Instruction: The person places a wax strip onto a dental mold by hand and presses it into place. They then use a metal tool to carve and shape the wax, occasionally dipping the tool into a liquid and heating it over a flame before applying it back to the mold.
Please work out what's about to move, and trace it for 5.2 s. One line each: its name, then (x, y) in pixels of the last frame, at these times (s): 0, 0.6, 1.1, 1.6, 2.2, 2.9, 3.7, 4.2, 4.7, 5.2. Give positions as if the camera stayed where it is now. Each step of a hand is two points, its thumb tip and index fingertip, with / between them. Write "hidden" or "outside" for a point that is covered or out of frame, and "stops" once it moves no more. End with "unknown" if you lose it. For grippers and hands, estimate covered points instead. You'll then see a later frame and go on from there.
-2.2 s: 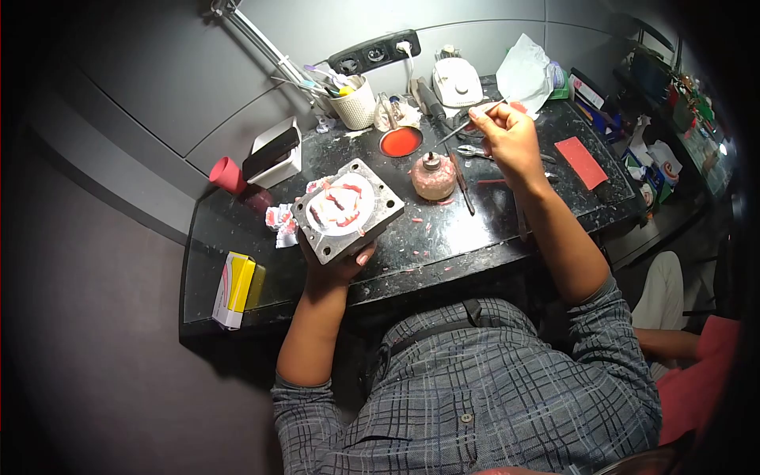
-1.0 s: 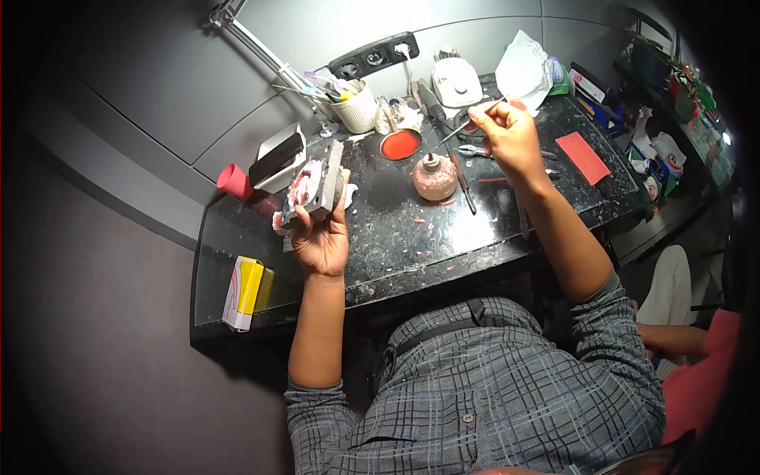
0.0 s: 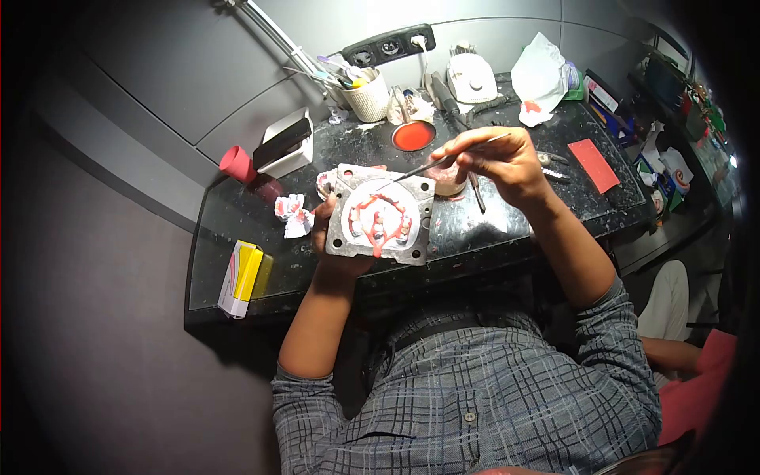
thin metal wax carving tool: (442, 162) (436, 177) (438, 176) (437, 176) (461, 145) (472, 127) (482, 128) (486, 114) (483, 123) (438, 158)
left hand: (326, 196)/(377, 167) (330, 195)/(385, 173) (330, 193)/(385, 174) (323, 194)/(383, 171) (321, 189)/(373, 167) (323, 193)/(369, 167) (328, 195)/(373, 169) (316, 187)/(363, 166) (320, 181)/(368, 164) (323, 179)/(375, 167)
right hand: (459, 155)/(446, 146) (448, 179)/(434, 170) (448, 180)/(436, 172) (444, 181)/(432, 172) (476, 136)/(468, 134) (483, 117)/(479, 117) (484, 110)/(487, 123) (485, 108)/(483, 113) (486, 109)/(484, 115) (445, 150)/(438, 148)

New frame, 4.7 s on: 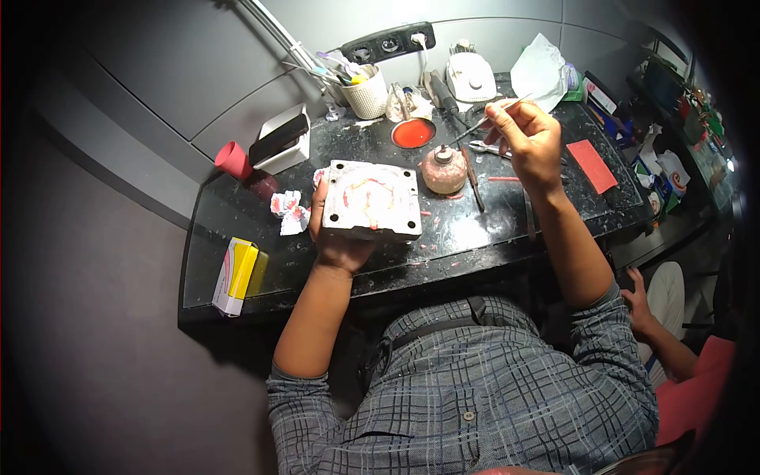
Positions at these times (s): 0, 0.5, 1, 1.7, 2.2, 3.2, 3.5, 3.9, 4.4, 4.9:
square metal flask with dental mold: (372, 201) (377, 201) (377, 201) (372, 203) (377, 205) (349, 191) (358, 194) (374, 202) stops
thin metal wax carving tool: (484, 121) (439, 155) (439, 156) (479, 122) (444, 158) (469, 124) (491, 116) (449, 164) (449, 167) (496, 122)
left hand: (318, 177)/(367, 160) (320, 176)/(374, 163) (320, 175)/(374, 164) (308, 177)/(368, 159) (320, 177)/(363, 162) (271, 200)/(328, 156) (284, 195)/(341, 157) (309, 202)/(358, 154) (327, 207)/(358, 154) (342, 211)/(355, 152)
right hand: (488, 107)/(485, 113) (447, 147)/(439, 145) (446, 149)/(439, 145) (480, 113)/(476, 117) (451, 153)/(443, 149) (474, 120)/(472, 114) (493, 107)/(489, 104) (456, 167)/(447, 157) (458, 162)/(448, 159) (493, 114)/(488, 109)

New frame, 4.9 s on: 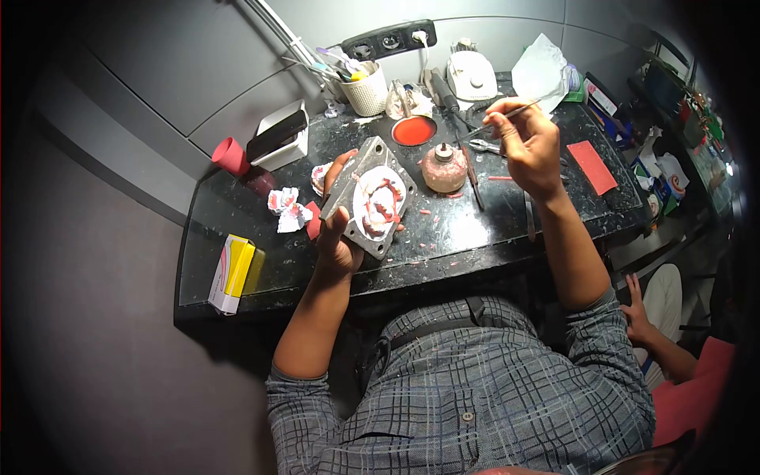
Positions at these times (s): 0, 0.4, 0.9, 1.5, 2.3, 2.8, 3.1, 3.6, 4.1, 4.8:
thin metal wax carving tool: (499, 121) (467, 138) (476, 128) (450, 170) (482, 132) (418, 191) (421, 189) (429, 184) (431, 182) (486, 131)
left hand: (342, 210)/(355, 149) (344, 209)/(361, 150) (340, 208)/(358, 149) (339, 205)/(359, 151) (280, 192)/(353, 155) (271, 197)/(363, 156) (271, 198)/(363, 158) (278, 206)/(353, 153) (303, 217)/(345, 154) (273, 192)/(347, 154)
right hand: (496, 113)/(491, 108) (463, 138)/(454, 131) (486, 129)/(478, 120) (452, 172)/(441, 167) (483, 131)/(477, 124) (433, 200)/(416, 193) (435, 194)/(421, 190) (437, 186)/(428, 186) (437, 189)/(430, 185) (482, 125)/(479, 120)

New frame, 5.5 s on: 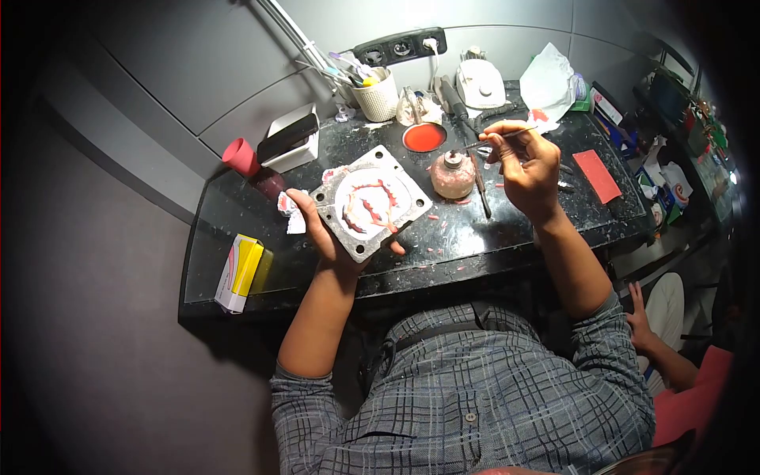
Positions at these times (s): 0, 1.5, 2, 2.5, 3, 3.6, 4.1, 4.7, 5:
square metal flask with dental mold: (370, 204) (386, 215) (389, 219) (386, 216) (377, 208) stops
thin metal wax carving tool: (494, 139) (430, 179) (425, 191) (443, 171) (456, 161) (475, 148) (410, 238) (410, 238) (488, 157)
left hand: (284, 193)/(353, 158) (300, 186)/(391, 170) (301, 188)/(390, 168) (298, 189)/(388, 171) (292, 188)/(364, 162) (293, 187)/(377, 162) (296, 185)/(376, 164) (296, 185)/(368, 163) (293, 187)/(359, 160)
right hand: (491, 133)/(489, 129) (449, 172)/(441, 163) (444, 176)/(436, 170) (464, 157)/(455, 154) unknown

